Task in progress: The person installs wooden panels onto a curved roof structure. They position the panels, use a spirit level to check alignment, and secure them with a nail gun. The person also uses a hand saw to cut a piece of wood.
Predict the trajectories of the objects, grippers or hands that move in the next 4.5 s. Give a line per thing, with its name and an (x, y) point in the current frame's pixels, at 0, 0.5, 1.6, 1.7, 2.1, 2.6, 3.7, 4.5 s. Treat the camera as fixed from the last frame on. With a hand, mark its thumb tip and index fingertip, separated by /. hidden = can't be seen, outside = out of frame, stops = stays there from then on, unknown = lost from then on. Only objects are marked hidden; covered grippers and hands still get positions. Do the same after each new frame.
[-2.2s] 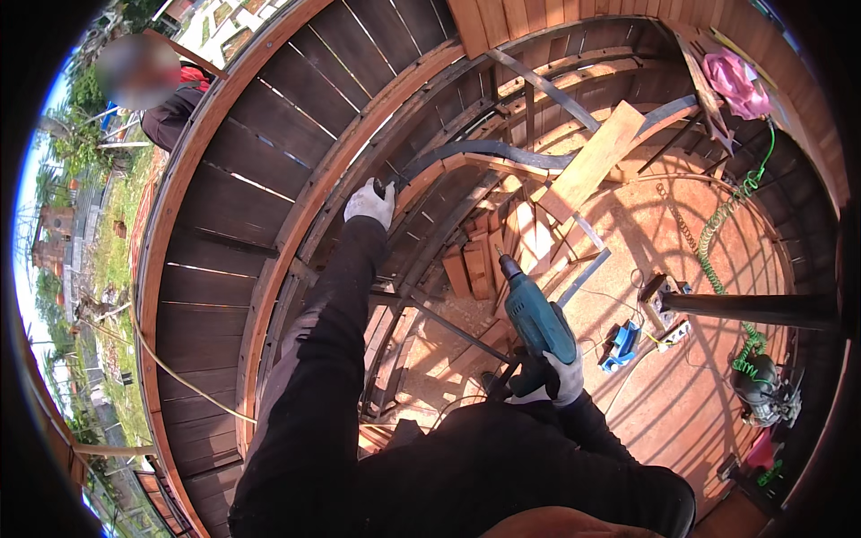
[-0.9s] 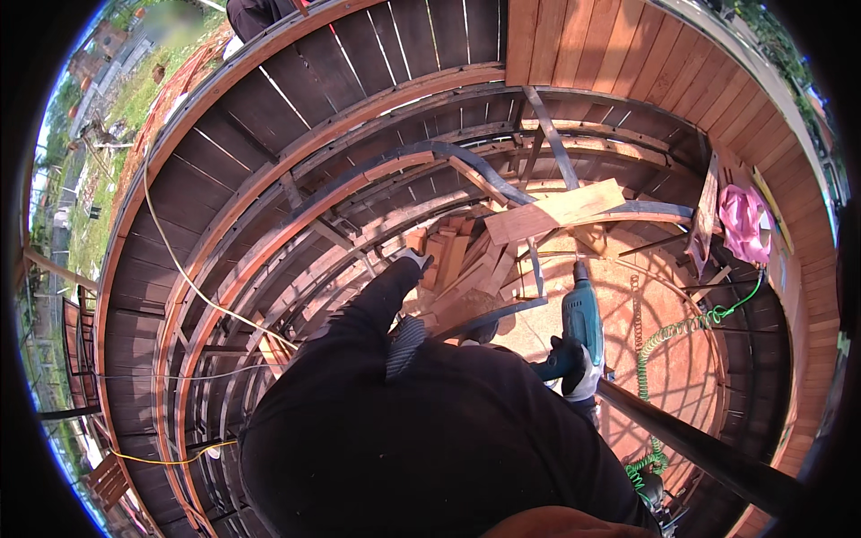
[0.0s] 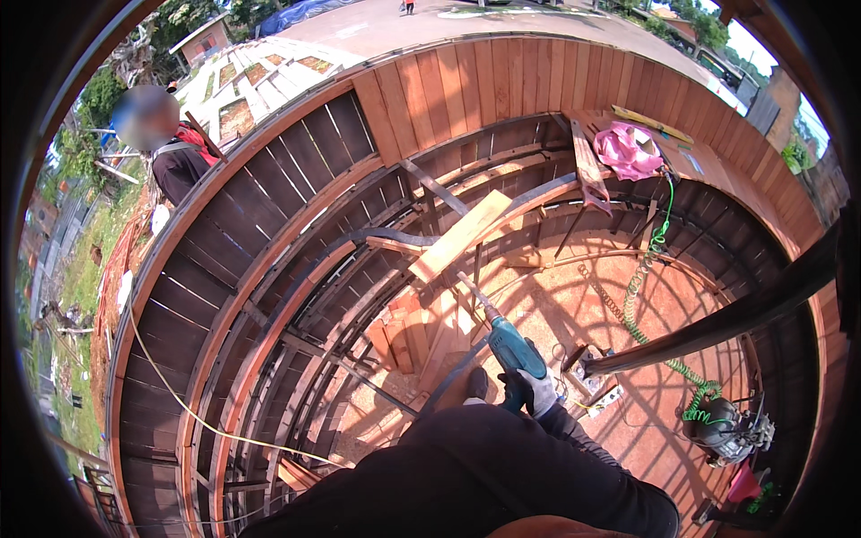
teal electric drill: (513, 350) (490, 381) (529, 322) (530, 308) (542, 273) (554, 286) (510, 401) (525, 428)
left hand: (393, 453)/(386, 454) (419, 410)/(427, 407) (504, 314)/(502, 317) (509, 303)/(508, 306) (528, 275)/(532, 281) (527, 328)/(528, 326) (503, 428)/(498, 434) (516, 465)/(513, 467)
right hand: (517, 374)/(524, 350) (506, 410)/(506, 365) (583, 323)/(577, 302) (577, 315)/(568, 296) (550, 291)/(536, 277) (548, 283)/(537, 283) (586, 293)/(591, 295) (576, 271)/(577, 272)

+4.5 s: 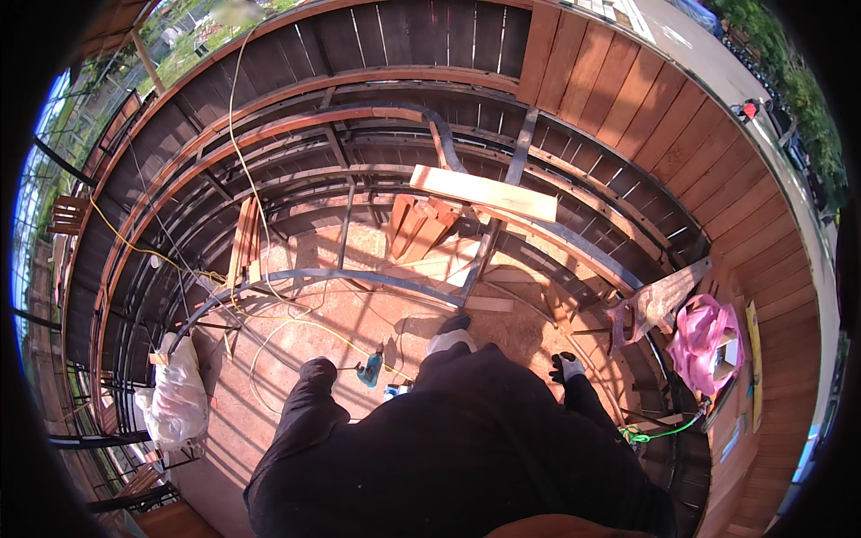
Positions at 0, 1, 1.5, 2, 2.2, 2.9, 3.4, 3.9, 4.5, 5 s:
teal electric drill: (370, 369) (376, 334) (378, 317) (378, 317) (378, 317) (378, 317) (378, 317) (378, 317) (378, 317) hidden
light wooden plank: (484, 192) (484, 192) (505, 202) (521, 196) (549, 176) (599, 271) (625, 233) (631, 202) stops
left hand: (330, 372)/(329, 371) (444, 311)/(437, 311) (476, 213)/(484, 180) (484, 208)/(490, 175) (541, 206)/(548, 202) (582, 259)/(586, 261) (522, 196)/(519, 166) (519, 202)/(515, 164) (521, 204)/(517, 166) (515, 179)/(510, 164)
right hand: (555, 355)/(556, 357) (534, 387)/(535, 397) (521, 400)/(520, 407) (503, 395)/(502, 403) (518, 377)/(521, 380) (555, 324)/(559, 316) (592, 271)/(597, 274) (599, 242)/(611, 246) (600, 242)/(609, 250) (603, 237)/(617, 245)

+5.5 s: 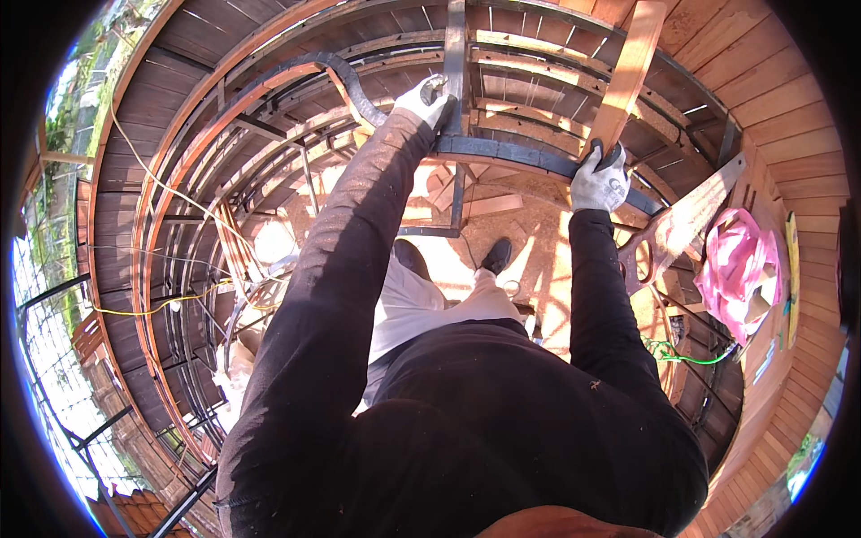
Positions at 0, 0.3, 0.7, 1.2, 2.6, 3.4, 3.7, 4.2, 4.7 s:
light wooden plank: (627, 78) (623, 72) (591, 52) (490, 54) outside outside (534, 106) (531, 94) (553, 105)
left hand: (445, 98)/(438, 79) (448, 100)/(438, 78) (459, 94)/(447, 77) (440, 79)/(450, 70) outside (422, 50)/(430, 35) (492, 138)/(506, 129) (480, 116)/(489, 110) (496, 125)/(501, 115)
right hand: (595, 147)/(615, 143) (604, 151)/(610, 140) (566, 150)/(573, 127) (517, 143)/(504, 133) (526, 134)/(544, 133) (507, 127)/(532, 121) (522, 130)/(537, 119) (527, 121)/(537, 117) (535, 132)/(543, 125)

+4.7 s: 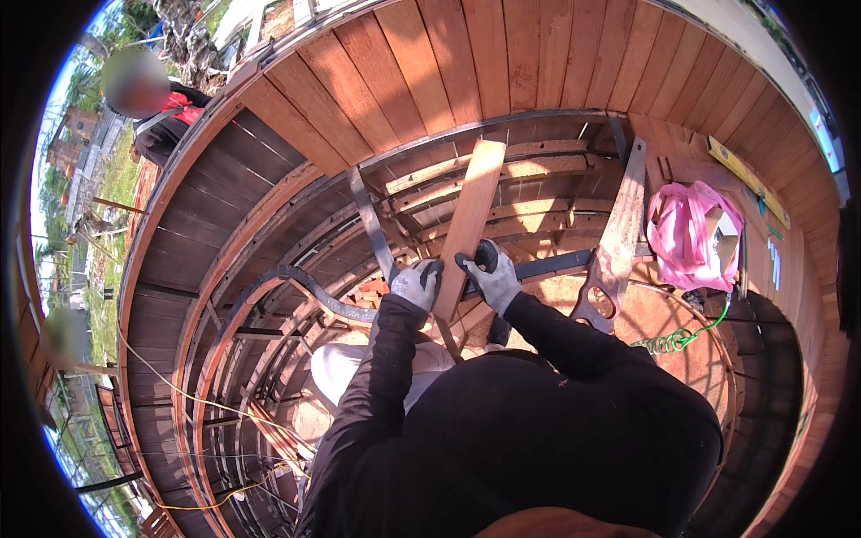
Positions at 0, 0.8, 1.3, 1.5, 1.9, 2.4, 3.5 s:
light wooden plank: (468, 226) (462, 235) (518, 218) (587, 189) (662, 133) (644, 135) (644, 135)
left hand: (433, 272)/(433, 259) (449, 259)/(444, 254) (438, 273)/(428, 262) (437, 272)/(426, 261) (437, 269)/(430, 258) (441, 275)/(431, 266) (463, 261)/(452, 240)
right hand: (462, 262)/(467, 250) (472, 257)/(471, 246) (528, 232)/(523, 226) (597, 199)/(587, 197) (663, 141)/(653, 137) (671, 177)/(663, 144) (714, 138)/(700, 110)

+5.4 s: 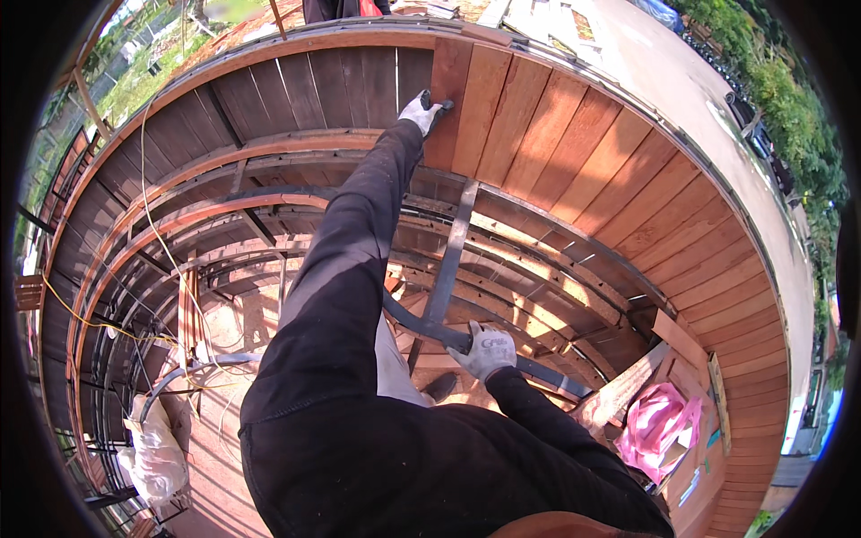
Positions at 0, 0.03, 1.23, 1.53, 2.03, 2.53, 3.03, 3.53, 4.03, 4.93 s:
dark reddish wooden plank: (447, 102) (423, 95) (427, 92) (416, 87) (448, 97) stops
yellow spirit level: (720, 402) (720, 402) (720, 402) (720, 402) (720, 402) (720, 402) (720, 402) (732, 400) (795, 361) (367, 94)
left hand: (445, 104)/(440, 94) (443, 104)/(436, 91) (424, 105)/(403, 78) (412, 92)/(393, 70) (505, 323)/(509, 285) (513, 378)/(518, 345) (505, 374)/(514, 349) (507, 378)/(514, 349) (512, 376)/(521, 345) (422, 147)/(384, 119)
right hand: (450, 349)/(475, 324) (450, 347)/(475, 322) (440, 341)/(463, 319) (439, 337)/(459, 311) (604, 307)/(600, 297) (715, 349)/(709, 350) (713, 363)/(704, 367) (726, 368)/(721, 362) (744, 312)/(749, 304) (461, 228)/(455, 188)

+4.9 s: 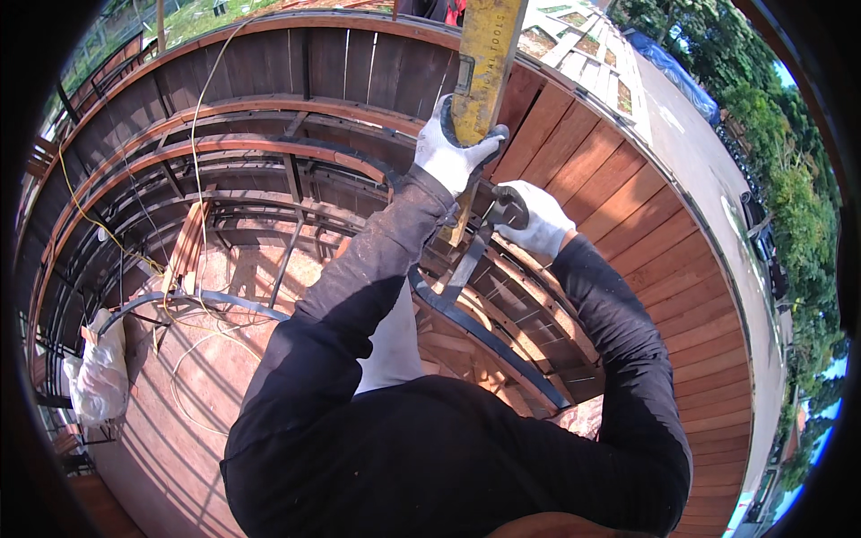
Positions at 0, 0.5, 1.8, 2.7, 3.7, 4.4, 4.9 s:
dark reddish wooden plank: (515, 108) (515, 108) (509, 123) stops
yellow spirit level: (482, 87) (452, 63) (496, 89) (515, 60) stops
left hand: (507, 140)/(479, 112) (466, 108)/(445, 91) (495, 126)/(490, 118) (498, 128)/(489, 111) (499, 128)/(496, 116) (498, 129)/(495, 116) (496, 134)/(491, 123)
right hand: (501, 222)/(504, 190) (549, 98)/(549, 75) stops

